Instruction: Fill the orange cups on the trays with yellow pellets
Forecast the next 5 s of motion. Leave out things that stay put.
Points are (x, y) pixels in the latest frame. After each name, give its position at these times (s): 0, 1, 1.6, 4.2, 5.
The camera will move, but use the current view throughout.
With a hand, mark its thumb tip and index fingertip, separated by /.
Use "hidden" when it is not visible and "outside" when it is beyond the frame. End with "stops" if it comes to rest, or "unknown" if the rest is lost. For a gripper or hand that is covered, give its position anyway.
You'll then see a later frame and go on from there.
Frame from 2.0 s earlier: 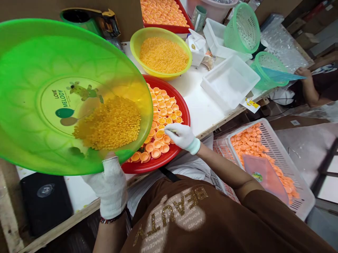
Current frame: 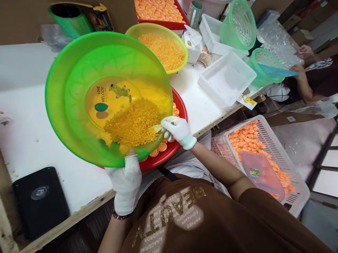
green plastic basin of yellow pellets: (109, 100) (108, 98) (84, 98) (40, 124) (38, 127)
small cream plastic spoon: (161, 126) (163, 129) (180, 132) (156, 148) (161, 140)
left hand: (134, 148)/(123, 143) (133, 150)/(121, 143) (120, 156)/(100, 145) (96, 177)/(69, 171) (94, 177)/(65, 174)
right hand: (159, 123)/(160, 124) (165, 125)/(163, 126) (181, 131)/(179, 131) (157, 151)/(154, 151) (159, 138)/(159, 138)

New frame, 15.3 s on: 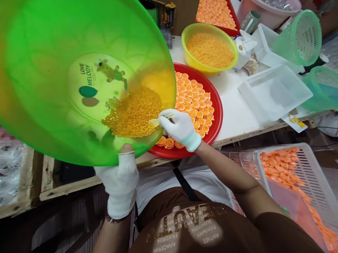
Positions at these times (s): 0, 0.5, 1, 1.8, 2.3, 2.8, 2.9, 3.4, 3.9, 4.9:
green plastic basin of yellow pellets: (90, 76) (76, 80) (80, 79) (62, 84) (75, 77) (63, 81) (54, 83) (67, 77) (71, 78) (79, 73)
small cream plastic spoon: (159, 122) (173, 125) (173, 121) (170, 127) (158, 118) (165, 119) (168, 122) (166, 113) (162, 117) (156, 119)
left hand: (131, 144)/(115, 134) (121, 147)/(93, 141) (123, 146)/(98, 137) (113, 152)/(79, 151) (124, 147)/(101, 139) (114, 146)/(89, 144) (109, 146)/(83, 144) (122, 147)/(92, 141) (121, 144)/(98, 140) (130, 144)/(111, 134)
right hand: (160, 118)/(158, 122) (173, 120)/(172, 122) (175, 118)/(172, 120) (171, 125)/(169, 128) (159, 115)/(157, 119) (166, 115)/(165, 117) (168, 118)/(167, 120) (167, 110)/(166, 113) (162, 111)/(162, 114) (155, 114)/(155, 116)

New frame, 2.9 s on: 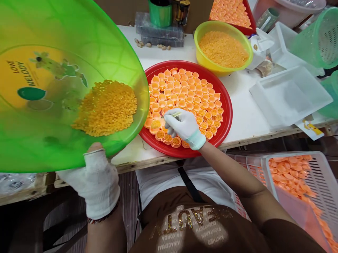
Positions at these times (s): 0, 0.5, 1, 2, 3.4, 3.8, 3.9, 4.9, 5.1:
green plastic basin of yellow pellets: (48, 77) (60, 71) (65, 72) (72, 68) (74, 71) (72, 71) (74, 70) (72, 73) (80, 70)
small cream plastic spoon: (165, 122) (163, 113) (158, 116) (152, 117) (174, 114) (175, 115) (173, 114) (186, 111) (175, 111)
left hand: (101, 143)/(76, 139) (114, 144)/(85, 137) (113, 141)/(92, 136) (122, 141)/(104, 131) (118, 140)/(92, 126) (116, 140)/(90, 126) (120, 141)/(96, 126) (114, 140)/(86, 126) (122, 141)/(107, 128)
right hand: (165, 117)/(164, 120) (164, 109)/(163, 112) (159, 110)/(159, 113) (151, 113)/(151, 114) (175, 107)/(175, 112) (174, 118)/(171, 119) (173, 116)/(170, 117) (187, 107)/(185, 110) (175, 106)/(174, 109)

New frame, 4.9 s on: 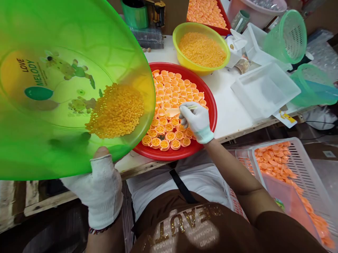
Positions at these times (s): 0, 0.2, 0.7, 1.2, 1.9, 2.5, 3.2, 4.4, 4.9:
green plastic basin of yellow pellets: (54, 79) (64, 76) (66, 75) (61, 80) (70, 75) (64, 79) (60, 78) (32, 77) outside
small cream plastic spoon: (179, 111) (168, 111) (162, 114) (179, 108) (167, 112) (189, 109) (163, 110) (151, 108) (149, 107)
left hand: (108, 147)/(74, 136) (117, 147)/(99, 136) (116, 146)/(94, 133) (112, 146)/(78, 133) (117, 147)/(98, 134) (111, 145)/(76, 128) (113, 148)/(79, 134) (102, 147)/(70, 137) (89, 152)/(52, 145)
right hand: (180, 107)/(178, 110) (169, 106)/(168, 110) (162, 107)/(164, 111) (180, 107)/(177, 108) (168, 106)/(168, 109) (190, 105)/(188, 108) (162, 104)/(163, 108) (150, 102)/(152, 107) (149, 107)/(147, 111)

